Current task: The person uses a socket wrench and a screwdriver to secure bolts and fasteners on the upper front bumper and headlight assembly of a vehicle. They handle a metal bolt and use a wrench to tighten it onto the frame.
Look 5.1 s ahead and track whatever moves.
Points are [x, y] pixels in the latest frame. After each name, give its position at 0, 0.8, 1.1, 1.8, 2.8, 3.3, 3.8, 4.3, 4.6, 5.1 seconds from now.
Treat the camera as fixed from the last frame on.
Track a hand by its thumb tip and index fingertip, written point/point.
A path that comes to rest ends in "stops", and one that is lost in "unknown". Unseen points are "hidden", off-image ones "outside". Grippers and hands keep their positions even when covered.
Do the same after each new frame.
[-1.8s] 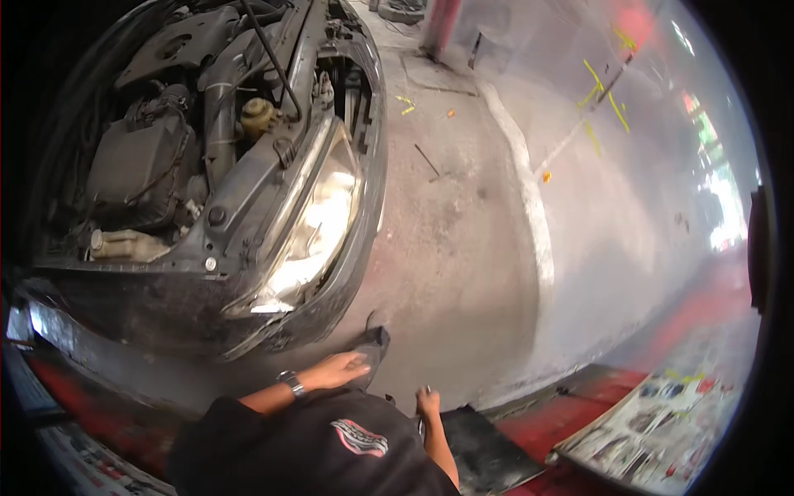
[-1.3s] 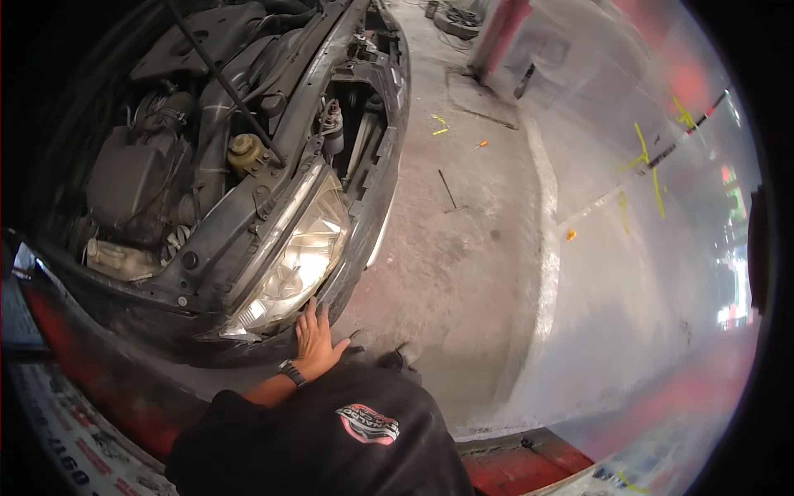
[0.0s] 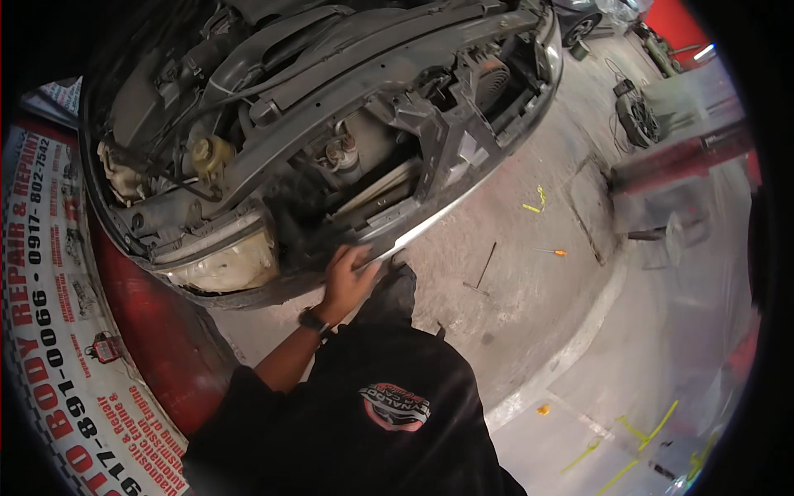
silver socket wrench: hidden [465, 148] [440, 101] hidden hidden hidden hidden hidden [394, 82] [385, 91]
left hand: [376, 263]/[370, 246] [413, 153]/[412, 132] [396, 121]/[397, 119] [394, 116]/[386, 105] [363, 103]/[342, 105] [329, 126]/[317, 124] [360, 121]/[357, 111] [350, 123]/[345, 113] [365, 108]/[358, 99] [360, 122]/[354, 107]
right hand: [468, 379]/[462, 388] [500, 130]/[474, 138] [472, 75]/[444, 91] [380, 136]/[395, 135] [386, 74]/[392, 74] [372, 80]/[381, 76] [397, 82]/[403, 80] [407, 79]/[409, 87] [415, 57]/[410, 71] [340, 125]/[338, 101]

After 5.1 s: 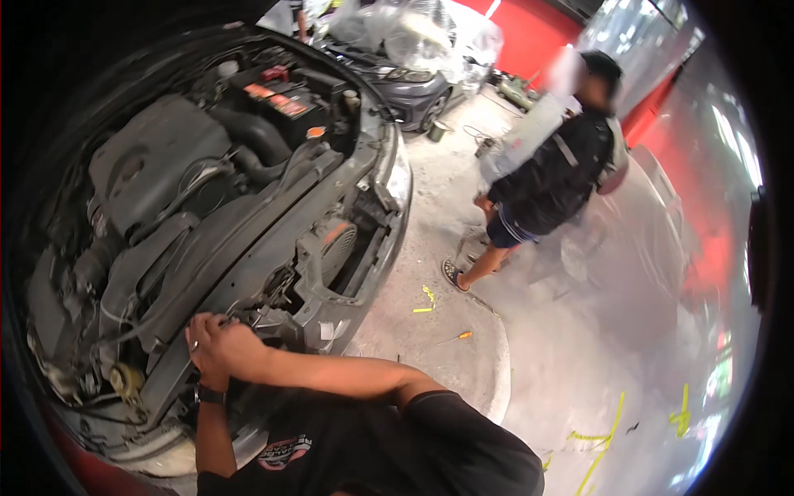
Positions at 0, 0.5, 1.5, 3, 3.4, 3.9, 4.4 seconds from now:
silver socket wrench: [242, 301] [238, 308] hidden hidden hidden hidden [218, 317]
left hand: [231, 327]/[222, 316] [230, 330]/[223, 324] [226, 329]/[215, 327] [222, 337]/[211, 322] [245, 345]/[241, 342] [243, 335]/[241, 334] [237, 337]/[233, 336]
right hand: [215, 343]/[206, 323] [249, 292]/[248, 300] [220, 350]/[213, 332] [217, 347]/[213, 331] [220, 355]/[214, 344] [200, 353]/[203, 339] [199, 302]/[207, 309]

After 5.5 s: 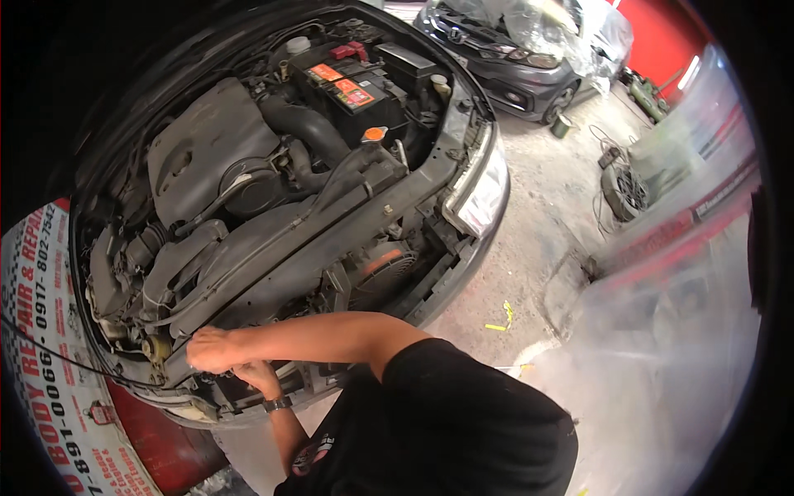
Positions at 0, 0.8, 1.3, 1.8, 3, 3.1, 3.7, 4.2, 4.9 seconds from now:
silver socket wrench: hidden [421, 288] [549, 194] [568, 145] [580, 154] [581, 154] [579, 143] [587, 189] [569, 290]
left hand: [249, 343]/[247, 347] [383, 287]/[380, 286] [537, 174]/[536, 173] [559, 127]/[557, 126] [569, 141]/[567, 142] [570, 140]/[567, 141] [571, 134]/[568, 134] [580, 183]/[576, 185] [563, 325]/[559, 322]
right hand: [206, 363]/[207, 355] [486, 245]/[477, 235] [694, 141]/[699, 130] [661, 92]/[658, 82] [636, 100]/[632, 107] [637, 100]/[635, 107] [644, 105]/[640, 105] [640, 127]/[636, 139] [581, 259]/[565, 267]

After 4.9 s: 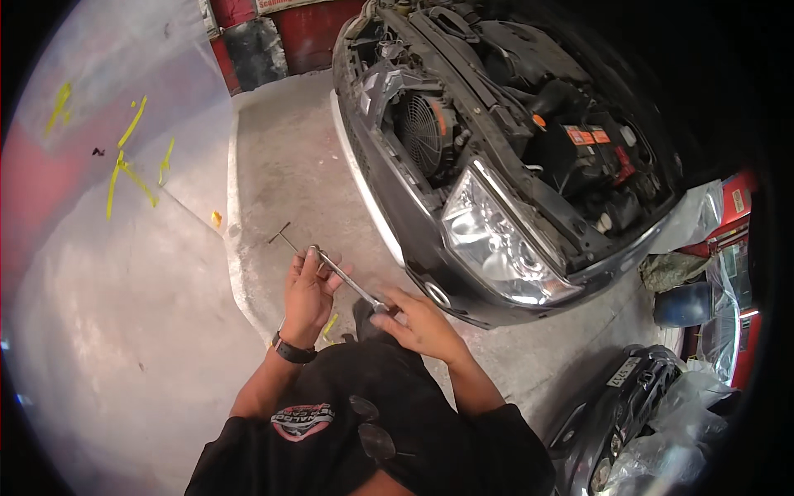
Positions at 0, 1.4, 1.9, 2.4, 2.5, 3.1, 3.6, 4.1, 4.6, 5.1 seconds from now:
silver socket wrench: [349, 280] [411, 50] [419, 61] [396, 35] [402, 38] [417, 62] [418, 62] [419, 61] [390, 36] [419, 60]
left hand: [313, 249]/[319, 251] [399, 50]/[401, 51] [408, 62]/[403, 60] [403, 61]/[405, 56] [403, 61]/[405, 57] [406, 60]/[406, 57] [403, 61]/[405, 57] [405, 59]/[405, 56] [400, 67]/[401, 63] [405, 60]/[405, 56]
right hand: [378, 318]/[379, 289] [417, 47]/[420, 49] [424, 57]/[426, 58] [395, 25]/[400, 26] [397, 25]/[401, 26] [425, 61]/[427, 63] [396, 27]/[402, 30] [428, 61]/[429, 64] [388, 27]/[394, 31] [428, 58]/[429, 61]

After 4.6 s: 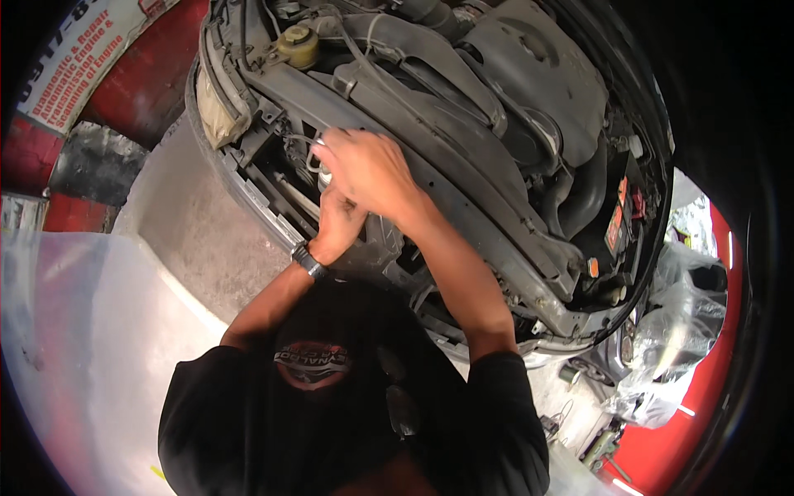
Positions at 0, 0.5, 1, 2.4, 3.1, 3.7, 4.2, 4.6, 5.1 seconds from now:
silver socket wrench: [321, 144] [423, 208] [322, 144] [422, 199] [314, 136] [346, 142] [529, 349] [529, 377] [529, 363]
left hand: [370, 194]/[367, 183] [381, 189]/[378, 181] [372, 192]/[369, 179] [382, 184]/[378, 179] [358, 185]/[355, 183] [325, 159]/[321, 149] [357, 137]/[341, 127] [293, 118]/[280, 118] [319, 162]/[314, 158]
right hand: [326, 151]/[341, 150] [457, 226]/[450, 214] [328, 147]/[344, 148] [443, 207]/[429, 199] [307, 155]/[324, 157] [381, 117]/[371, 134] [542, 347]/[525, 341] [541, 373]/[529, 368] [543, 360]/[532, 358]

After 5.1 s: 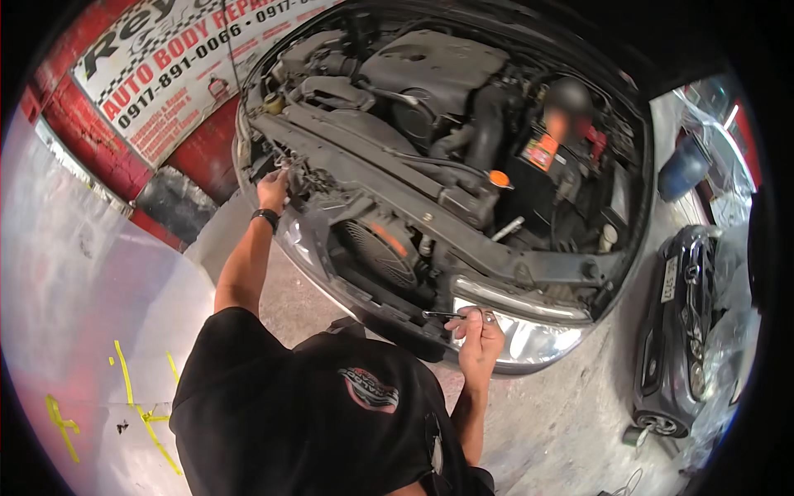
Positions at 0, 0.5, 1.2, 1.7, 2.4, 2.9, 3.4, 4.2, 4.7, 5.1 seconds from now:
silver socket wrench: [452, 315] [350, 241] [345, 218] [351, 208] [353, 208] stops
left hand: [284, 167]/[285, 169] [309, 165]/[309, 169] [309, 161]/[306, 168] [306, 165]/[304, 168] [306, 164]/[304, 168] [306, 165]/[306, 170] [305, 163]/[300, 166] stops
right hand: [472, 310]/[459, 311] [365, 235]/[362, 241] [356, 211]/[352, 215] [363, 198]/[359, 208] [367, 197]/[363, 206] [368, 199]/[363, 207] [366, 199]/[362, 209] [365, 198]/[360, 204] [364, 199]/[359, 205] [370, 201]/[365, 210]

